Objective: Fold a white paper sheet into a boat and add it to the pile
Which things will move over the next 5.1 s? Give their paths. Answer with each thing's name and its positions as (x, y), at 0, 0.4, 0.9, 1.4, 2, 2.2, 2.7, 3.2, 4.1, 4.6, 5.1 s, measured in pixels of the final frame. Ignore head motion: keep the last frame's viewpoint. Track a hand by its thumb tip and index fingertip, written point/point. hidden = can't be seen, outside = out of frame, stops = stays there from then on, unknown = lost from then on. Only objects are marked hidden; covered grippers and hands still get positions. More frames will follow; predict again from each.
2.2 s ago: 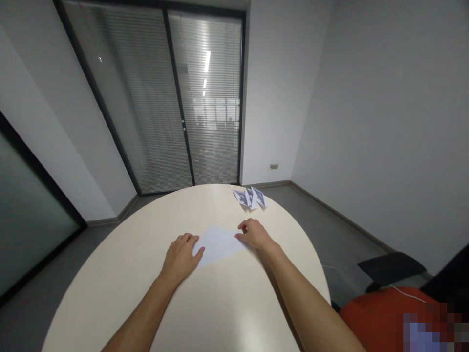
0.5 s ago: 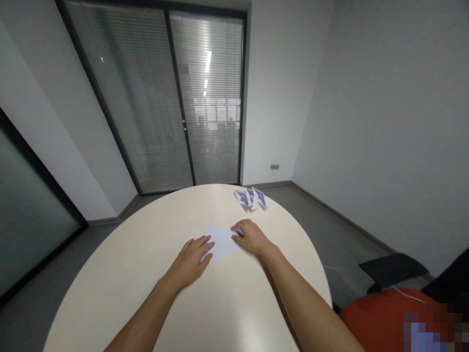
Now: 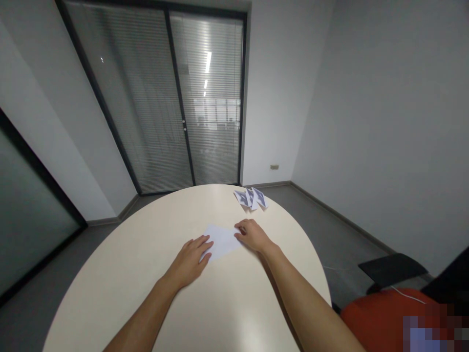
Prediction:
left hand: (208, 254)/(214, 244) (209, 254)/(214, 244) (209, 254)/(214, 244) (209, 254)/(214, 244) (196, 246)/(197, 238) (194, 246)/(193, 242) (194, 246)/(188, 248) (194, 247)/(190, 247) (197, 248)/(199, 251) (211, 255)/(203, 256) (206, 252)/(205, 249)
right hand: (237, 235)/(237, 235) (236, 235)/(239, 236) (237, 234)/(240, 237) (238, 235)/(233, 231) (238, 235)/(233, 234) (238, 235)/(233, 235) (237, 234)/(233, 235) (239, 235)/(234, 236) (240, 235)/(235, 240) (238, 237)/(233, 239) (231, 248)/(232, 238)

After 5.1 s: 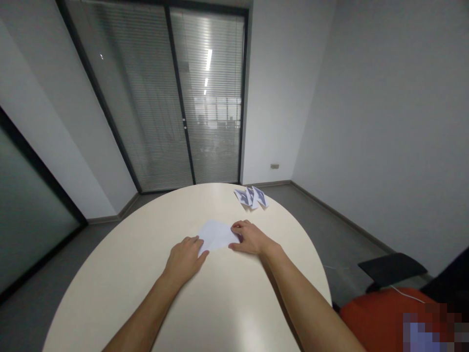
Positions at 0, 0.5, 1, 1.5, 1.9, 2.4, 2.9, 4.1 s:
white paper sheet: (215, 237) (215, 236) (215, 234) (214, 232) (213, 233) (214, 233) (215, 233) (219, 252)
left hand: (205, 251)/(205, 247) (207, 252)/(204, 247) (196, 249)/(199, 243) (193, 242)/(196, 235) (191, 242)/(196, 232) (190, 243)/(199, 234) (204, 244)/(206, 240) (209, 252)/(210, 247)
right hand: (230, 247)/(232, 237) (230, 244)/(233, 241) (230, 242)/(232, 238) (239, 235)/(233, 234) (237, 232)/(233, 224) (238, 232)/(229, 230) (235, 236)/(229, 240) (233, 245)/(225, 237)

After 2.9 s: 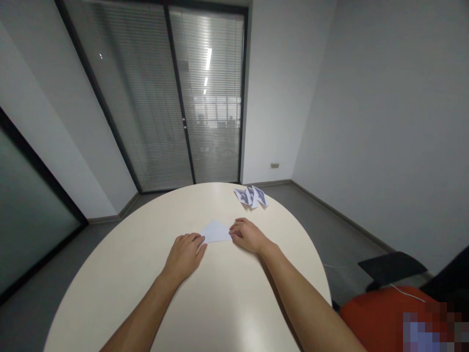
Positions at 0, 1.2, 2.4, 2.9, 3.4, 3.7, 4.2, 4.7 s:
white paper sheet: (215, 233) (219, 251) (217, 244) (218, 238) stops
left hand: (204, 244)/(206, 240) (209, 252)/(210, 247) (214, 258)/(217, 252) (209, 257)/(217, 249) (208, 251)/(217, 247) (207, 249)/(217, 240) (209, 250)/(217, 240) (207, 248)/(218, 246)
right hand: (235, 235)/(229, 239) (233, 244)/(225, 236) (230, 246)/(224, 242) (232, 234)/(224, 231) (226, 253)/(222, 242) (226, 249)/(223, 245) (226, 246)/(229, 248) (226, 246)/(219, 236)

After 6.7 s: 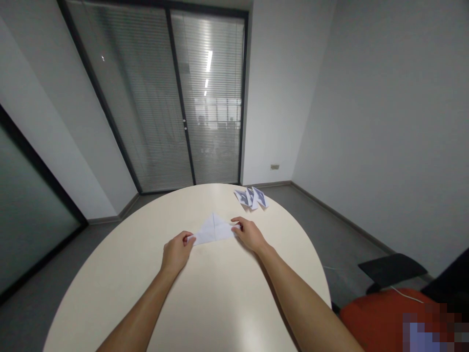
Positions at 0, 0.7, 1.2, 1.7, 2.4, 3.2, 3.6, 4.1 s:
right hand: (234, 228)/(231, 222) (236, 230)/(233, 226) (236, 231)/(232, 232) (236, 234)/(234, 238) (234, 240)/(233, 241) (232, 236)/(232, 237) (234, 233)/(232, 236) (238, 231)/(231, 228)

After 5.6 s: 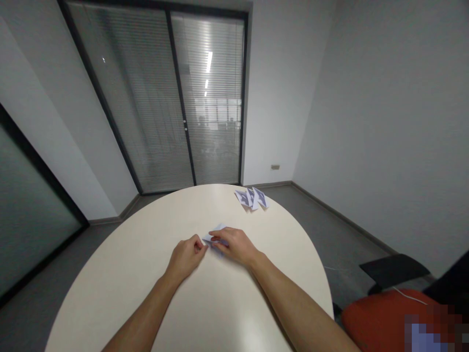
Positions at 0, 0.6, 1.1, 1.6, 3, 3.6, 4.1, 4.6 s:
left hand: (204, 246)/(202, 250) (208, 248)/(216, 242) (211, 254)/(220, 249) (211, 254)/(218, 251) (211, 257)/(217, 252) (210, 255)/(218, 253) (211, 253)/(217, 252) (209, 248)/(214, 249)
right hand: (214, 244)/(208, 235) (219, 247)/(212, 248) (219, 253)/(215, 235) (216, 257)/(213, 240) (222, 249)/(220, 231) (222, 260)/(219, 239) (223, 268)/(218, 241) unknown

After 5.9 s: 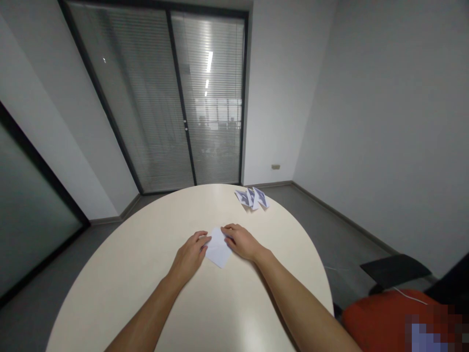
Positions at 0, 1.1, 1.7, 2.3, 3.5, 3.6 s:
white paper sheet: (218, 246) (217, 250) (213, 250) (212, 244) (208, 238) (208, 238)
left hand: (204, 246)/(212, 240) (212, 252)/(216, 245) (216, 260)/(214, 246) (210, 257)/(219, 252) (209, 253)/(216, 251) (210, 252)/(215, 251)
right hand: (226, 239)/(219, 234) (223, 250)/(217, 234) (229, 248)/(218, 245) (226, 253)/(219, 250) (224, 250)/(218, 249) (222, 248)/(217, 249)

